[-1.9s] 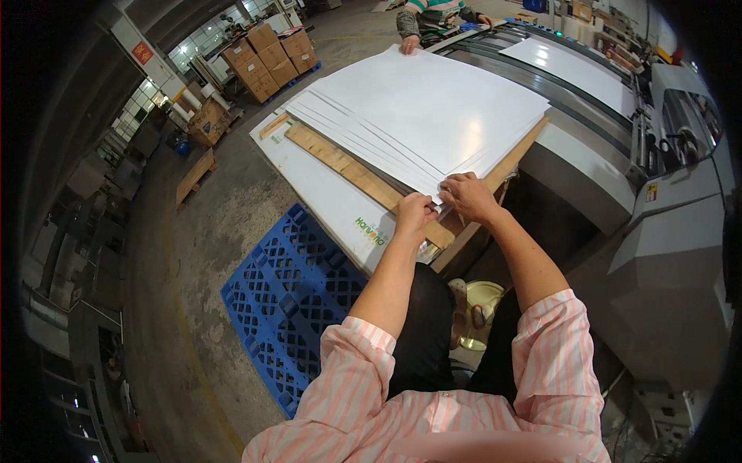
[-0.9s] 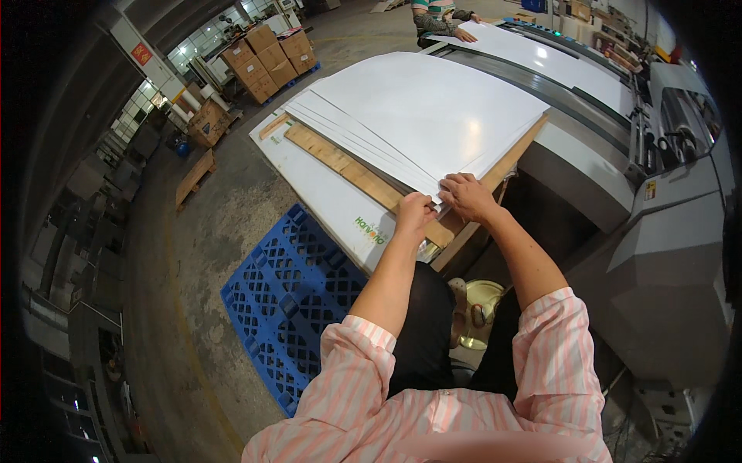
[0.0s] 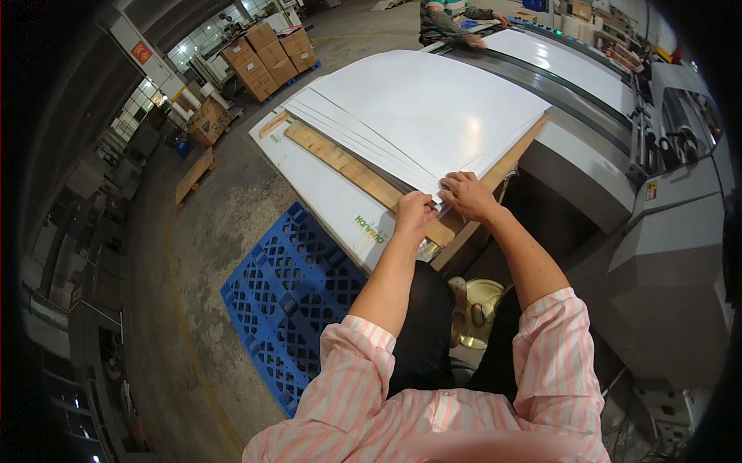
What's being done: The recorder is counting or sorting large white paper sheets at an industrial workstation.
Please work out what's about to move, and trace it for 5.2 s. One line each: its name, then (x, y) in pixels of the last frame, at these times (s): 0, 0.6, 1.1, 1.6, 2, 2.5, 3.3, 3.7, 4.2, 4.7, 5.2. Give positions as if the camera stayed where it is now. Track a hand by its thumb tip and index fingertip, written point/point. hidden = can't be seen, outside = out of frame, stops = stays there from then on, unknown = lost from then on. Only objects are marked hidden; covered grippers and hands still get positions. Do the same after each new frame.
left hand: (430, 196)/(429, 199) (428, 196)/(427, 198) (431, 198)/(429, 199) (429, 198)/(428, 200) (430, 198)/(428, 198) (429, 198)/(427, 198) (420, 186)/(425, 182) (424, 192)/(425, 183) (409, 186)/(418, 186) (421, 189)/(421, 184) (421, 182)/(422, 184)
right hand: (443, 196)/(443, 186) (445, 193)/(446, 185) (445, 190)/(451, 184) (446, 197)/(448, 191) (449, 188)/(451, 186) (443, 193)/(442, 188) (433, 161)/(431, 158) (433, 173)/(433, 173) (431, 191)/(440, 188) (433, 177)/(442, 181) (439, 176)/(439, 163)

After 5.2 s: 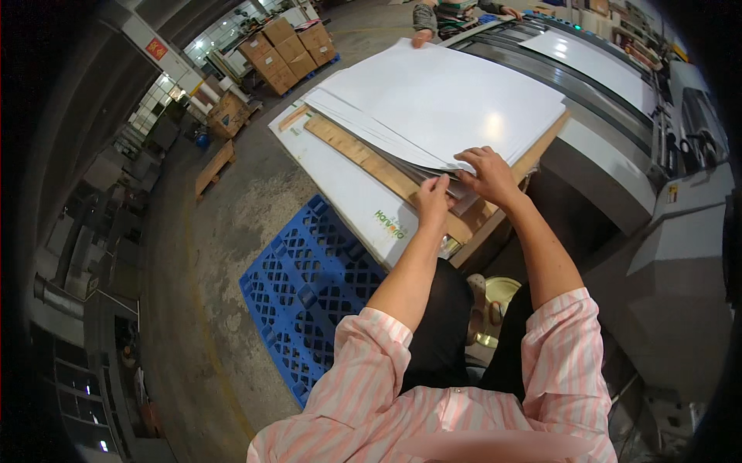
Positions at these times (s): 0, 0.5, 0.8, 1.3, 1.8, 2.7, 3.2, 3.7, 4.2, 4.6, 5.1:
stack of large white paper sheets: (441, 110) (444, 94) (440, 106) (445, 99) (441, 107) (439, 111) (436, 105) (446, 92) (439, 105) (441, 99) (438, 109)
left hand: (442, 177)/(443, 179) (448, 185)/(450, 187) (448, 185)/(450, 186) (449, 180)/(450, 174) (448, 185)/(444, 177) (438, 179)/(440, 178) (445, 179)/(439, 177) (456, 186)/(458, 192) (445, 179)/(449, 184) (442, 175)/(445, 171) (447, 182)/(452, 179)
right hand: (461, 172)/(460, 159) (480, 129)/(469, 136) (452, 166)/(455, 169) (461, 149)/(457, 154) (452, 178)/(453, 176) (448, 177)/(458, 179) (465, 167)/(466, 162) (483, 131)/(478, 144) (453, 179)/(451, 170) (460, 155)/(458, 154) (458, 171)/(461, 172)

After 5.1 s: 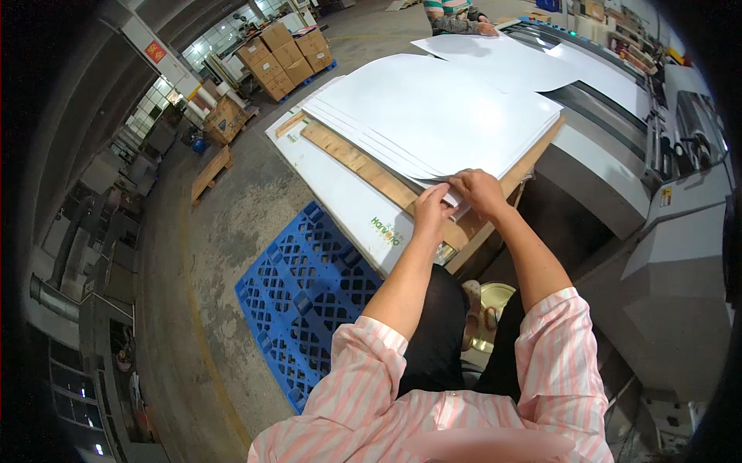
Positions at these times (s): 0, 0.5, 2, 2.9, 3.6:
left hand: (444, 189)/(449, 186) (425, 182)/(438, 182) (447, 192)/(449, 196) (443, 184)/(447, 184) (449, 194)/(452, 189)
right hand: (455, 179)/(458, 179) (463, 187)/(454, 178) (454, 173)/(455, 163) (455, 182)/(455, 177) (458, 183)/(457, 181)

